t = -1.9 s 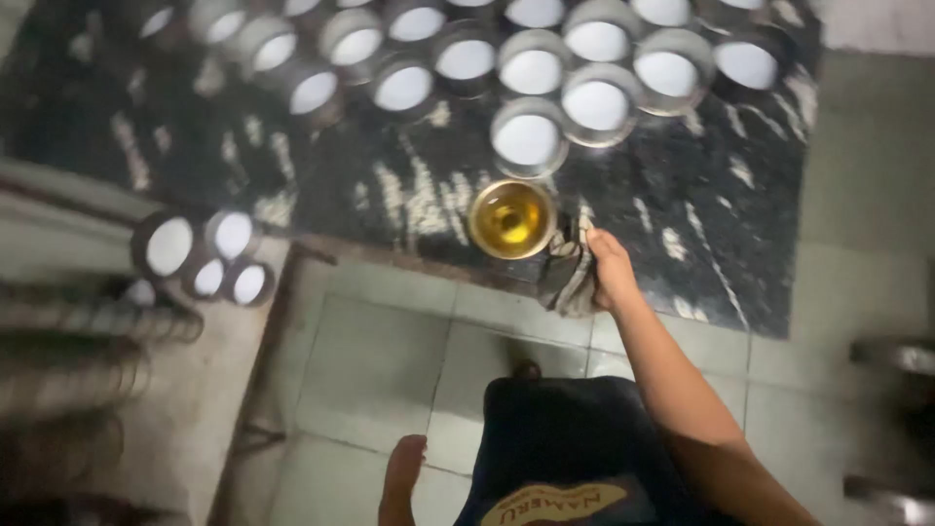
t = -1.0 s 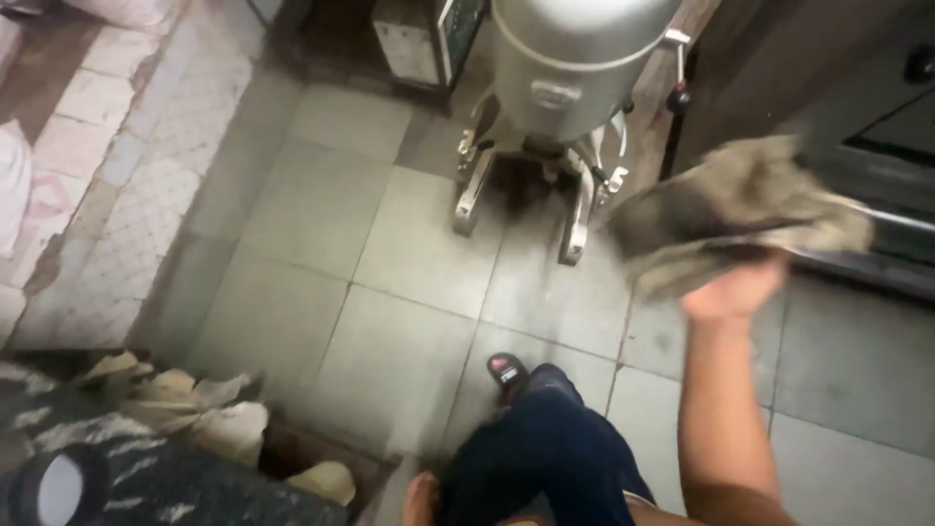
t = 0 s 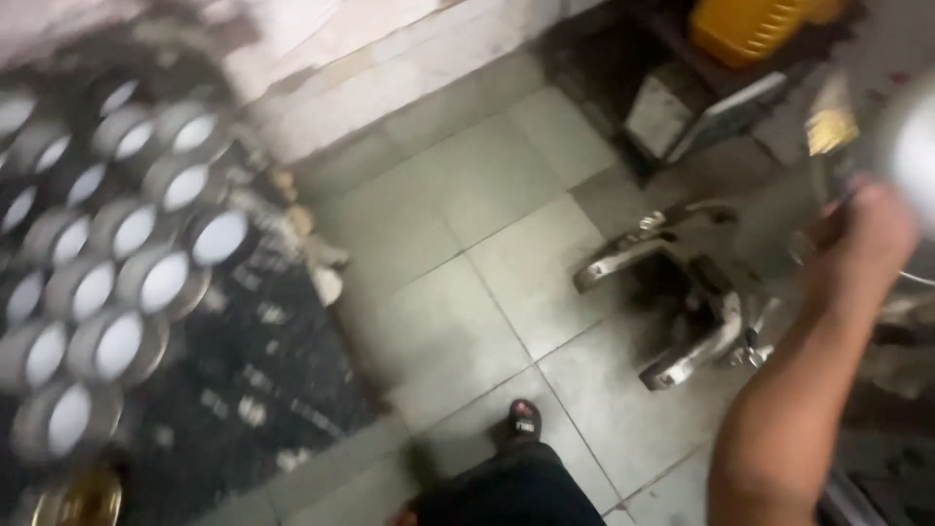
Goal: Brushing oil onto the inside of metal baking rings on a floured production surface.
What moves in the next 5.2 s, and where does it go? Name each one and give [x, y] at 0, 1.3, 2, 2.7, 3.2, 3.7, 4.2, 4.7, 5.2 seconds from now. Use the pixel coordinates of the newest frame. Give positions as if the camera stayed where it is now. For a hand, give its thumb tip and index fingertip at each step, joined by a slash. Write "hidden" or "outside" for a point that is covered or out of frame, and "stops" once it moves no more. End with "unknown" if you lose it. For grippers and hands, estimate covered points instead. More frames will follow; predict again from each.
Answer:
pastry brush with black handle: [834, 139] outside outside outside outside outside outside outside outside
right hand: [854, 202]/[839, 208] outside outside outside outside outside outside outside outside

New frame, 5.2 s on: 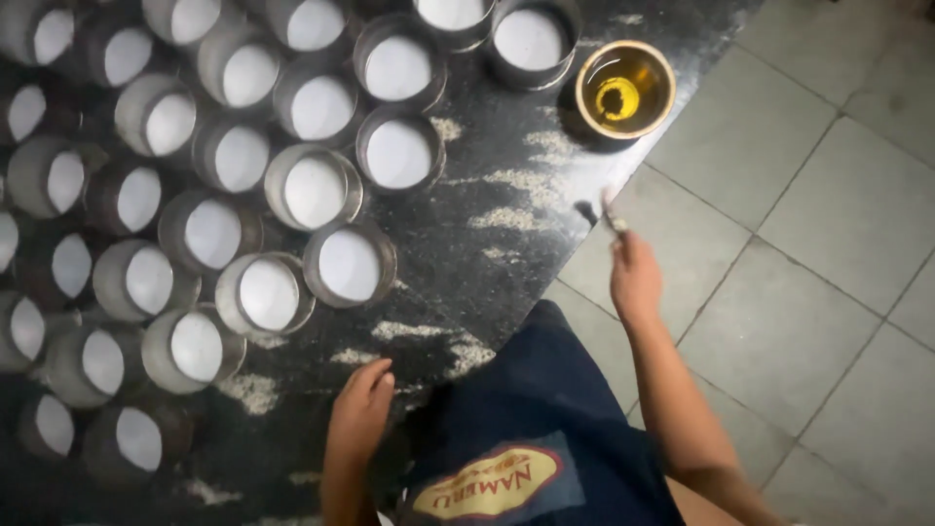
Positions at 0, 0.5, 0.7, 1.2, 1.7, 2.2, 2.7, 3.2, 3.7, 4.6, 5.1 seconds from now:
pastry brush with black handle: [617, 224] [581, 232] [538, 275] [494, 343] [474, 360] [474, 361] [474, 365] [477, 358] [524, 254] [623, 114] [630, 119]
left hand: [388, 380]/[386, 364] [400, 366]/[398, 349] [430, 343]/[434, 324] [461, 345]/[458, 310] [433, 346]/[432, 331] [433, 349]/[433, 334] [439, 356]/[434, 340] [438, 359]/[437, 340] [414, 357]/[413, 336] [428, 424]/[434, 414] [430, 422]/[429, 421]
right hand: [617, 247]/[623, 234] [590, 255]/[579, 261] [559, 293]/[544, 324] [524, 349]/[519, 384] [509, 364]/[508, 390] [505, 364]/[505, 389] [503, 366]/[505, 390] [507, 358]/[507, 385] [544, 280]/[538, 288] [640, 126]/[640, 120] [647, 124]/[645, 121]

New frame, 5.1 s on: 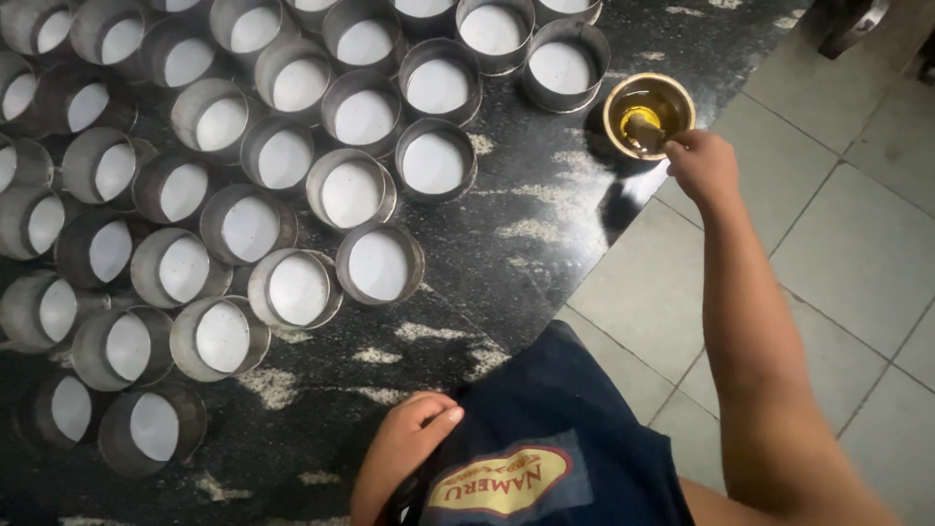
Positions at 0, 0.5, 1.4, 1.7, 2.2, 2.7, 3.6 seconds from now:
pastry brush with black handle: [654, 140] [683, 130] [677, 118] [676, 121] [556, 213] [556, 202] [536, 217]
dark metal baking ring with paper liner: [380, 264] [380, 264] [456, 260] [526, 200] [556, 163] [541, 178] [529, 179]
left hand: [457, 413]/[454, 414] [449, 408]/[445, 405] [418, 294]/[419, 309] [496, 218]/[468, 186] [557, 186]/[543, 149] [538, 215]/[513, 179] [524, 222]/[503, 182]
right hand: [671, 145]/[668, 143] [704, 144]/[695, 146] [700, 130]/[704, 124] [699, 138]/[702, 135] [568, 223]/[567, 215] [561, 234]/[559, 227] [549, 238]/[547, 236]

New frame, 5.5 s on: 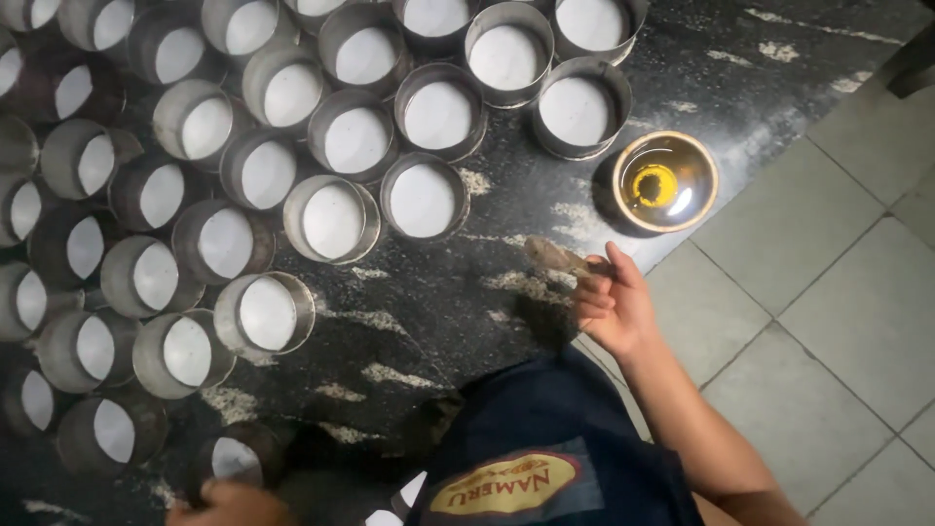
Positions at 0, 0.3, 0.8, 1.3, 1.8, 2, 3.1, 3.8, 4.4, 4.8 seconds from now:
pastry brush with black handle: [573, 263] [615, 240] [674, 235] [690, 201] [690, 199] [688, 200] [717, 198] [732, 199] [693, 212] [719, 204]
dark metal baking ring with paper liner: [425, 197] [425, 197] [428, 207] [439, 266] stops
left hand: [246, 470]/[219, 474] [354, 312]/[335, 299] [415, 239]/[424, 254] [417, 295]/[427, 307] stops
right hand: [616, 249]/[600, 263] [662, 274]/[653, 262] [685, 282]/[687, 270] [705, 225]/[703, 215] [703, 219]/[701, 210] [703, 218]/[701, 210] [713, 244]/[716, 230] [733, 228]/[736, 217] [730, 237]/[725, 236] [737, 237]/[733, 235]

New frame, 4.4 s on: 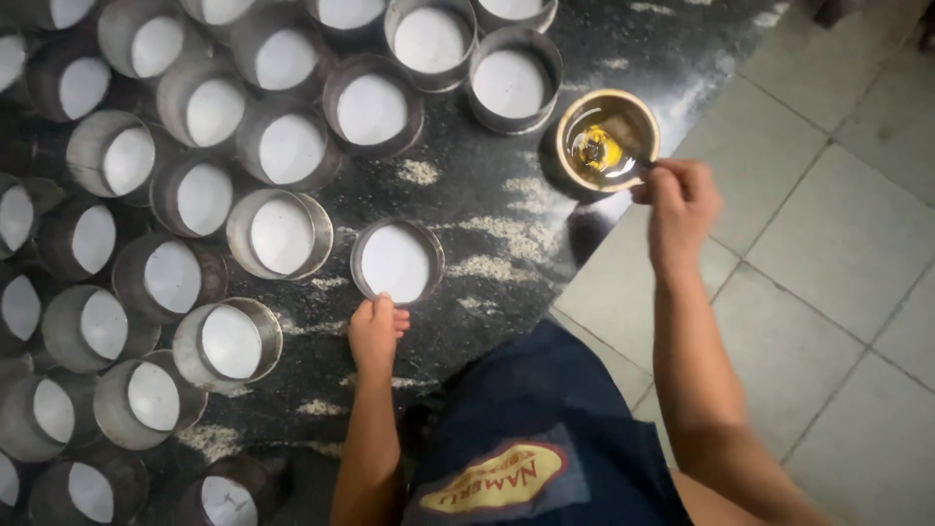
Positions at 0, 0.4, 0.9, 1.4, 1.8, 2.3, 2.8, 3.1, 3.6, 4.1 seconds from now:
pastry brush with black handle: [631, 161] [653, 148] [622, 177] [501, 222] [461, 257] [454, 284] [451, 270] [450, 259] [448, 289] [434, 314]
dark metal baking ring with paper liner: [397, 262] [395, 264] [394, 271] [423, 244] [424, 237] [405, 265] [404, 269] [404, 263] [392, 286] [377, 302]
left hand: [384, 301]/[398, 312] [382, 298]/[396, 310] [373, 295]/[376, 308] [431, 225]/[402, 189] [440, 241]/[421, 201] [436, 266]/[407, 230] [428, 277]/[388, 244] [429, 291]/[391, 254] [419, 285]/[386, 250] [403, 302]/[361, 277]
right hand: [669, 179]/[665, 179] [675, 179]/[671, 176] [653, 193]/[649, 194] [531, 241]/[527, 227] [475, 259]/[472, 254] [465, 280]/[466, 280] [462, 288]/[462, 280] [462, 281]/[461, 277] [457, 290]/[452, 291] [449, 307]/[445, 305]

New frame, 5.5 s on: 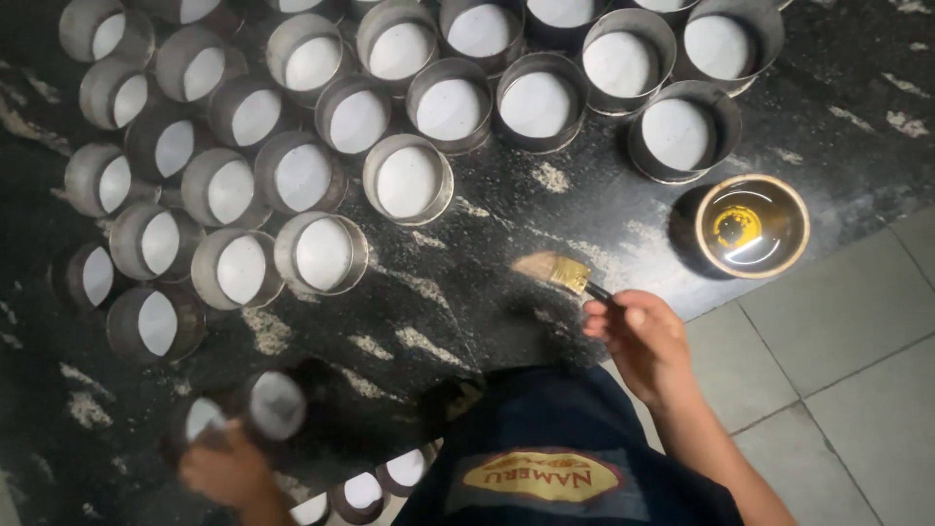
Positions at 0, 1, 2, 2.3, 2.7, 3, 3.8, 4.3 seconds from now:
pastry brush with black handle: [571, 276] [576, 297] [539, 286] [544, 277] [526, 325] [558, 312] [514, 319] [535, 295]
dark metal baking ring with paper liner: [202, 425] [147, 474] stops
light metal baking ring with paper liner: [321, 254] [453, 269] [510, 273] [518, 255] [517, 283] [539, 268] [510, 264] [505, 263]
left hand: [233, 419]/[202, 447] [426, 266]/[408, 258] [513, 269]/[501, 227] [519, 277]/[512, 232] [518, 274]/[516, 242] [554, 291]/[549, 259] [516, 279]/[499, 235] [509, 279]/[498, 233]
right hand: [632, 318]/[617, 302] [608, 329]/[596, 302] [544, 323]/[533, 295] [555, 318]/[541, 289] [559, 346]/[540, 319] [574, 343]/[559, 318] [552, 343]/[530, 314] [546, 332]/[531, 301]

